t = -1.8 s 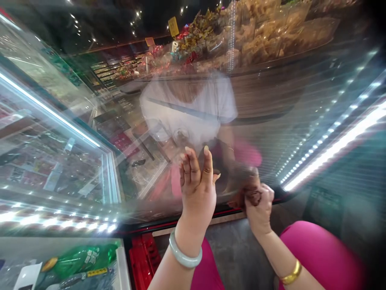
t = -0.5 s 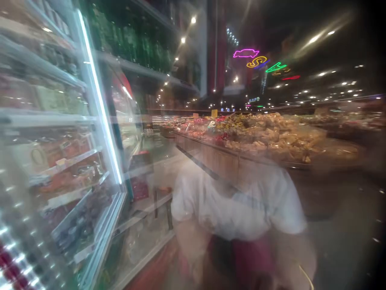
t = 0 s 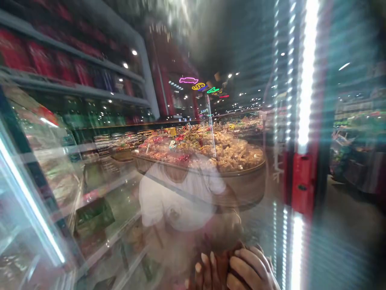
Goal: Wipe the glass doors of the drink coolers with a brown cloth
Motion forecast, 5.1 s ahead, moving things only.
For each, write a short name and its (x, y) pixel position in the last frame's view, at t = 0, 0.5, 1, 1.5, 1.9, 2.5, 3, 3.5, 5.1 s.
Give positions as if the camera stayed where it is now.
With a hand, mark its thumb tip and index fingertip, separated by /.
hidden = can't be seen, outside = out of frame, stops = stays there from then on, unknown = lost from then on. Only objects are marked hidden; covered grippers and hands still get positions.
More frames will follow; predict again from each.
brown cloth: (228, 266) (268, 255) (319, 249) (338, 244) (360, 245) outside outside hidden hidden
red-framed glass Coca-Cola cooler door: (163, 161) (157, 198) (179, 209) (201, 201) (203, 220) outside outside outside hidden
left hand: (224, 261)/(220, 258) (260, 265)/(259, 250) (306, 262)/(300, 238) (334, 270)/(343, 240) (355, 257)/(350, 231) outside outside unknown
right hand: (236, 273)/(229, 275) (273, 262)/(268, 265) (327, 253)/(321, 252) (342, 251)/(337, 246) (366, 251)/(353, 238) outside outside unknown

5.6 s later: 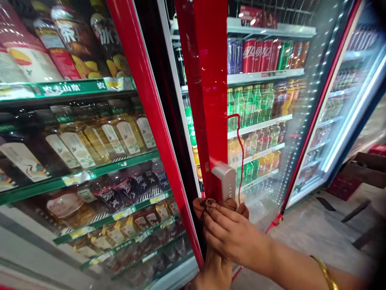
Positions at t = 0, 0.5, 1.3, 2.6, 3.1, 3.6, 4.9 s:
brown cloth: (218, 209) (194, 173) (200, 163) (213, 133) (208, 119) (231, 116) (226, 58)
red-framed glass Coca-Cola cooler door: (256, 137) (244, 133) (240, 137) (230, 138) stops
left hand: (219, 257)/(228, 238) (210, 199)/(203, 186) (215, 179)/(203, 169) (214, 141)/(218, 125) (211, 129)/(212, 112) (232, 125)/(237, 114) unknown
right hand: (210, 240)/(205, 230) (200, 185)/(197, 180) (212, 178)/(204, 171) (232, 168)/(231, 157) unknown

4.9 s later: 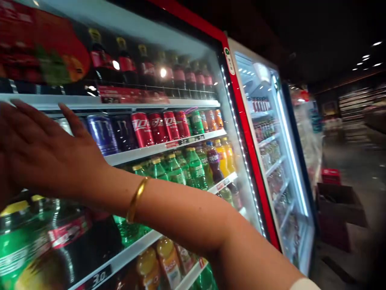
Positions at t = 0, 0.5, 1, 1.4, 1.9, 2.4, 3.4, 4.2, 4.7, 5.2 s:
brown cloth: (6, 165) outside outside outside (13, 146) (46, 140) (104, 121) (144, 109) (158, 106) (161, 103)

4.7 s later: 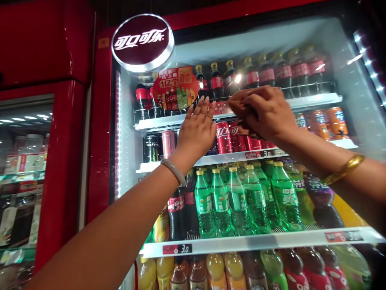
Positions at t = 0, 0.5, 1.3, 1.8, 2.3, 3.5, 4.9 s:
brown cloth: (245, 111) (250, 108) (280, 102) (305, 101) (316, 98) (341, 92) outside
left hand: (213, 123)/(215, 103) (213, 125)/(218, 104) (258, 113)/(258, 93) (260, 113)/(259, 93) (260, 113)/(260, 93) (309, 108)/(304, 88) (351, 155)/(346, 130)
right hand: (249, 116)/(242, 107) (248, 111)/(242, 101) (284, 109)/(278, 101) (299, 105)/(297, 95) (302, 110)/(299, 97) (342, 97)/(333, 91) outside

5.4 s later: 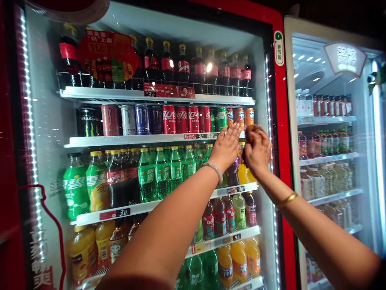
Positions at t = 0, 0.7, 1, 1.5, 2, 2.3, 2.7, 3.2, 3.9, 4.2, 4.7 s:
brown cloth: (253, 137) (245, 146) (214, 156) (194, 170) (171, 172) (151, 146) (122, 154) (110, 157) (98, 160) (75, 151) (82, 161)
left hand: (238, 146)/(240, 130) (217, 158)/(218, 140) (198, 156)/(200, 138) (175, 163)/(176, 144) (150, 168)/(149, 146) (143, 177)/(132, 150) (131, 174)/(127, 157) (128, 174)/(119, 161) (104, 178)/(104, 174) (85, 168)/(85, 164) (83, 176)/(84, 172)
right hand: (250, 149)/(252, 138) (241, 153)/(240, 145) (215, 163)/(212, 157) (195, 174)/(190, 167) (169, 178)/(165, 171) (149, 158)/(147, 142) (128, 167)/(121, 153) (125, 166)/(110, 146) (123, 167)/(110, 148) (123, 168)/(112, 149) (102, 183)/(95, 159)

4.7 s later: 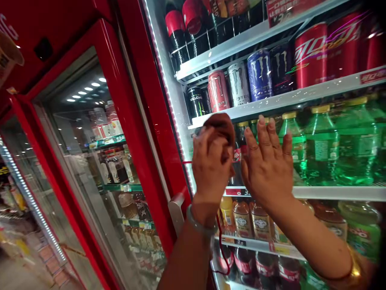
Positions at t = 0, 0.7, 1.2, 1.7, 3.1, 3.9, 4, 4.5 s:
brown cloth: (220, 132) (201, 164) (227, 184) hidden (356, 210) (327, 192) (353, 195) outside
left hand: (224, 148)/(226, 144) (211, 182)/(209, 178) (230, 202)/(233, 201) unknown
right hand: (243, 156)/(249, 126) (238, 181)/(234, 158) (240, 204)/(236, 184) (274, 216)/(269, 197) outside outside outside outside

